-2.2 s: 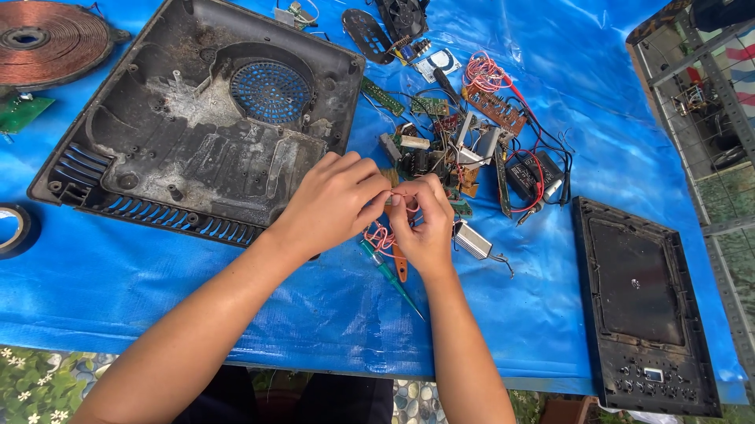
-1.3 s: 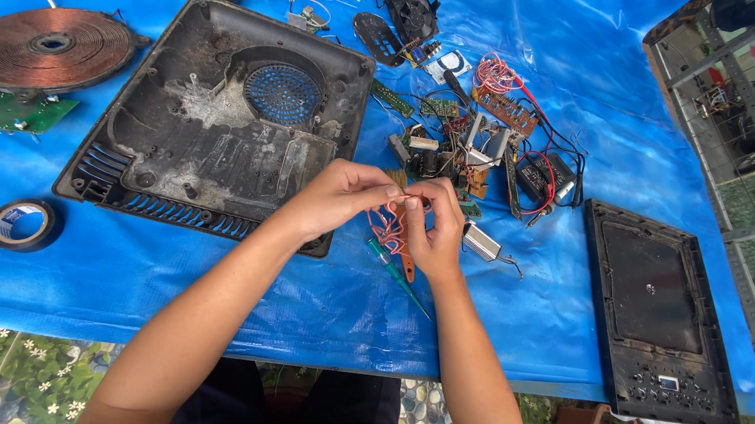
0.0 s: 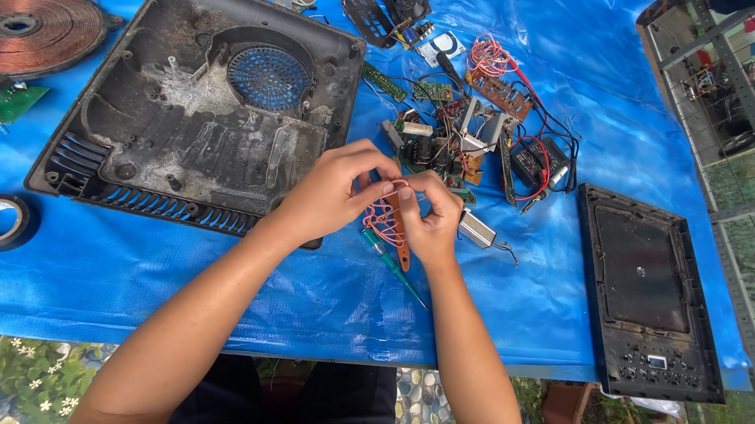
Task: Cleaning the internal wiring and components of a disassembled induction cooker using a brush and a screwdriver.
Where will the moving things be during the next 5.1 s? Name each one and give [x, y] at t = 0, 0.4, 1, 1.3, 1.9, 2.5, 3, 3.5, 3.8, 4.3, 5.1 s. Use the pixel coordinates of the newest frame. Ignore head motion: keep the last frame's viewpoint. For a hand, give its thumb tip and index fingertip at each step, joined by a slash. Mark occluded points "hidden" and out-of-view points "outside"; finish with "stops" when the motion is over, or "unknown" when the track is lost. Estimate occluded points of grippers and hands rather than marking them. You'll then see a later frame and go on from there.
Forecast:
loose pink and white wire: [383, 216] [387, 214] [387, 206] [401, 201] [398, 201] [372, 188] [371, 188] [369, 183] [368, 197] [373, 201] [368, 209]
left hand: [388, 181]/[400, 175] [391, 187]/[396, 181] [378, 176]/[384, 181] [395, 180]/[401, 179] [392, 185]/[401, 173] [361, 164]/[367, 155] [360, 158]/[365, 153] [364, 161]/[365, 158] [362, 159]/[366, 158] [366, 163]/[372, 155] [385, 163]/[377, 158]
right hand: [406, 182]/[395, 189] [413, 179]/[400, 184] [437, 176]/[420, 175] [452, 172]/[434, 172] [438, 170]/[424, 171] [362, 242]/[349, 239] [361, 247]/[356, 252] [362, 238]/[355, 232] [358, 268]/[355, 261] [440, 166]/[464, 150] [380, 184]/[369, 194]

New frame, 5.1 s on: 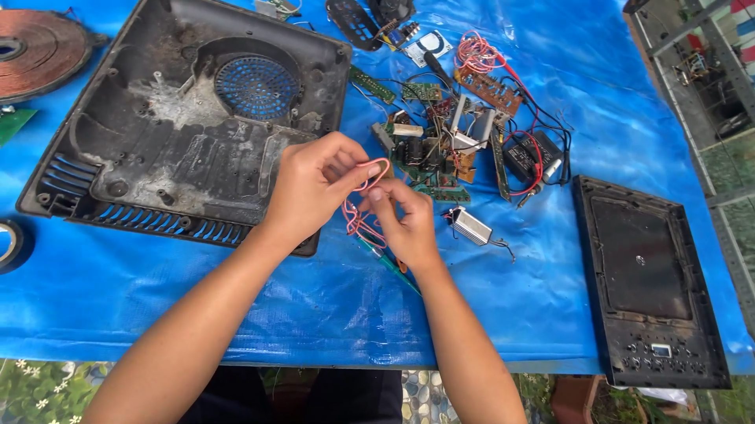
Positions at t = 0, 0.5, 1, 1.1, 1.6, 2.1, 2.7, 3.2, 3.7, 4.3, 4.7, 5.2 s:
loose pink and white wire: [361, 212] [363, 198] [371, 223] [368, 223] [376, 213] [377, 215] [376, 224] stops
left hand: [375, 166]/[367, 161] [360, 147]/[354, 148] [375, 176]/[390, 166] [373, 170]/[379, 165] [381, 175]/[380, 167] [379, 178]/[382, 176] [379, 180]/[379, 185] [381, 181]/[381, 188] [387, 191]/[389, 180] [385, 189]/[386, 191] [384, 190]/[385, 194] [380, 185]/[381, 182]
right hand: [373, 187]/[362, 197] [434, 172]/[418, 180] [395, 185]/[389, 171] [386, 192]/[386, 171] [403, 173]/[407, 172] [387, 189]/[390, 161] [397, 181]/[392, 178] [400, 181]/[395, 178] [403, 181]/[399, 179] [405, 181]/[399, 181] [405, 181]/[399, 183] [399, 184]/[397, 184]

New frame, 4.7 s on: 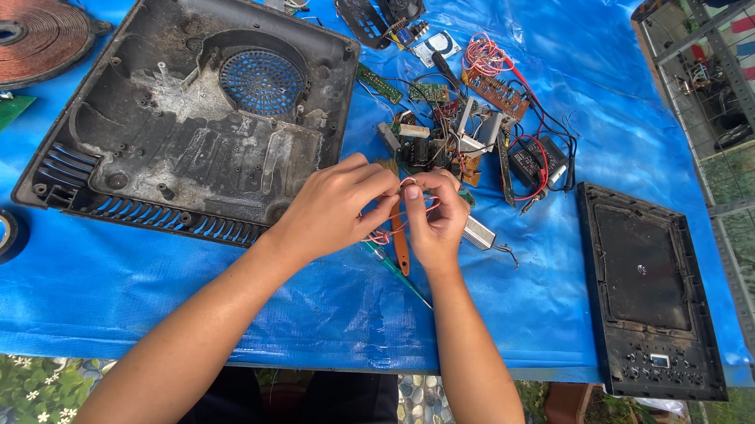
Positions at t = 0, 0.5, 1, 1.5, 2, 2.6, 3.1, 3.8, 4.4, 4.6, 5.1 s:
left hand: [391, 193]/[393, 197] [388, 187]/[389, 184] [385, 191]/[386, 187] [379, 185]/[383, 186] [379, 187]/[382, 190] [384, 188]/[385, 188] [380, 186]/[381, 191] [376, 192]/[379, 194] [383, 183]/[394, 167] [379, 173]/[391, 169] [386, 181]/[388, 182]
right hand: [413, 184]/[406, 186] [407, 187]/[404, 187] [410, 187]/[403, 188] [397, 189]/[396, 189] [400, 190]/[397, 190] [403, 190]/[401, 190] [404, 188]/[400, 188] [401, 188]/[398, 189] [391, 188]/[398, 175] [385, 190]/[397, 169] [408, 178]/[410, 172]

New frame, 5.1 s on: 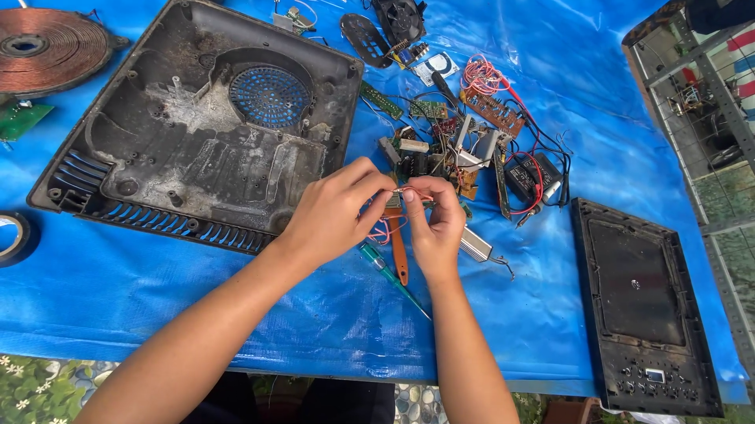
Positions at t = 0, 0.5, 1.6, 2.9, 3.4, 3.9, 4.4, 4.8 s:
loose pink and white wire: [380, 230] [379, 232] [383, 237] [387, 232] [385, 235] [385, 238] [384, 242] [382, 248]
left hand: [388, 192]/[390, 193] [383, 192]/[392, 192] [398, 196]/[401, 197] [389, 186]/[407, 182] [392, 200]/[401, 197] [394, 201]/[400, 202] [394, 198]/[394, 206] [395, 208]/[392, 209]
right hand: [408, 190]/[411, 184] [403, 194]/[398, 196] [402, 200]/[399, 207] [411, 199]/[408, 202] [419, 194]/[407, 196] [411, 197]/[407, 206] [411, 194]/[407, 212] [409, 197]/[406, 216]

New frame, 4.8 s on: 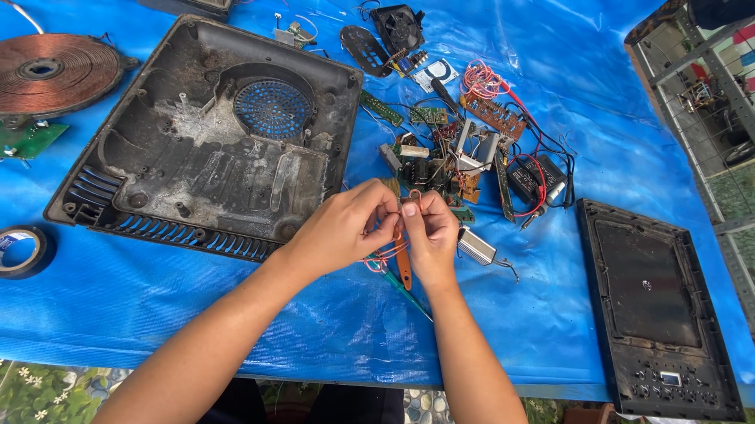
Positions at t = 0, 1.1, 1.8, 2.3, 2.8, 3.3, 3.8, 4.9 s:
loose pink and white wire: [382, 252] [394, 246] [397, 244] [397, 239] [391, 237] [384, 240] [377, 247] [377, 246]
left hand: [393, 213]/[390, 213] [398, 213]/[395, 217] [398, 217]/[395, 216] [402, 204]/[408, 204] [395, 201]/[407, 202] [387, 212]/[397, 212] [378, 207]/[378, 213] [372, 200]/[369, 213]
right hand: [407, 201]/[406, 220] [417, 206]/[410, 223] [415, 207]/[409, 223] [427, 203]/[413, 211] [426, 200]/[413, 205] [417, 200]/[406, 207] [402, 204]/[396, 215] [389, 209]/[384, 222]

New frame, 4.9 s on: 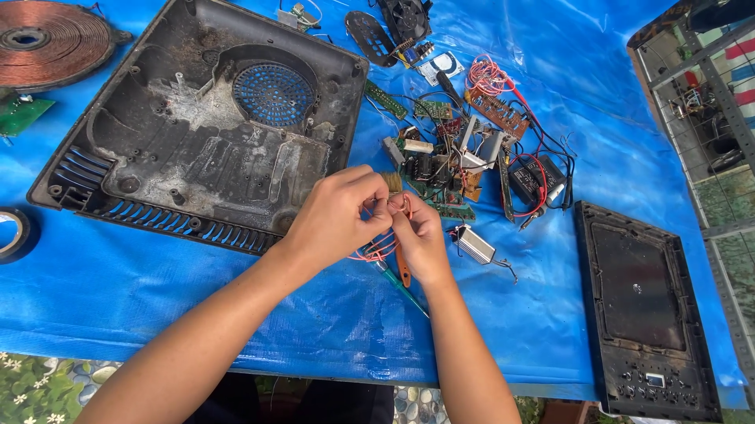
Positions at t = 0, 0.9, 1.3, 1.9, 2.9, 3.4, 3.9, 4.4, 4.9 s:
loose pink and white wire: [380, 244] [384, 241] [382, 241] [385, 242] [391, 243] [391, 244] [395, 246] [394, 252] [394, 242]
left hand: [378, 197]/[374, 210] [398, 198]/[404, 201] [401, 205]/[398, 209] [405, 208]/[400, 219] [402, 211]/[417, 219] [404, 211]/[420, 222] [407, 219]/[425, 226] [411, 221]/[417, 227] [402, 209]/[400, 214]
right hand: [393, 205]/[387, 219] [410, 197]/[395, 201] [408, 204]/[396, 210] [412, 205]/[398, 212] [418, 208]/[400, 215] [418, 210]/[404, 222] [424, 216]/[404, 227] [418, 218]/[400, 234] [415, 211]/[414, 206]

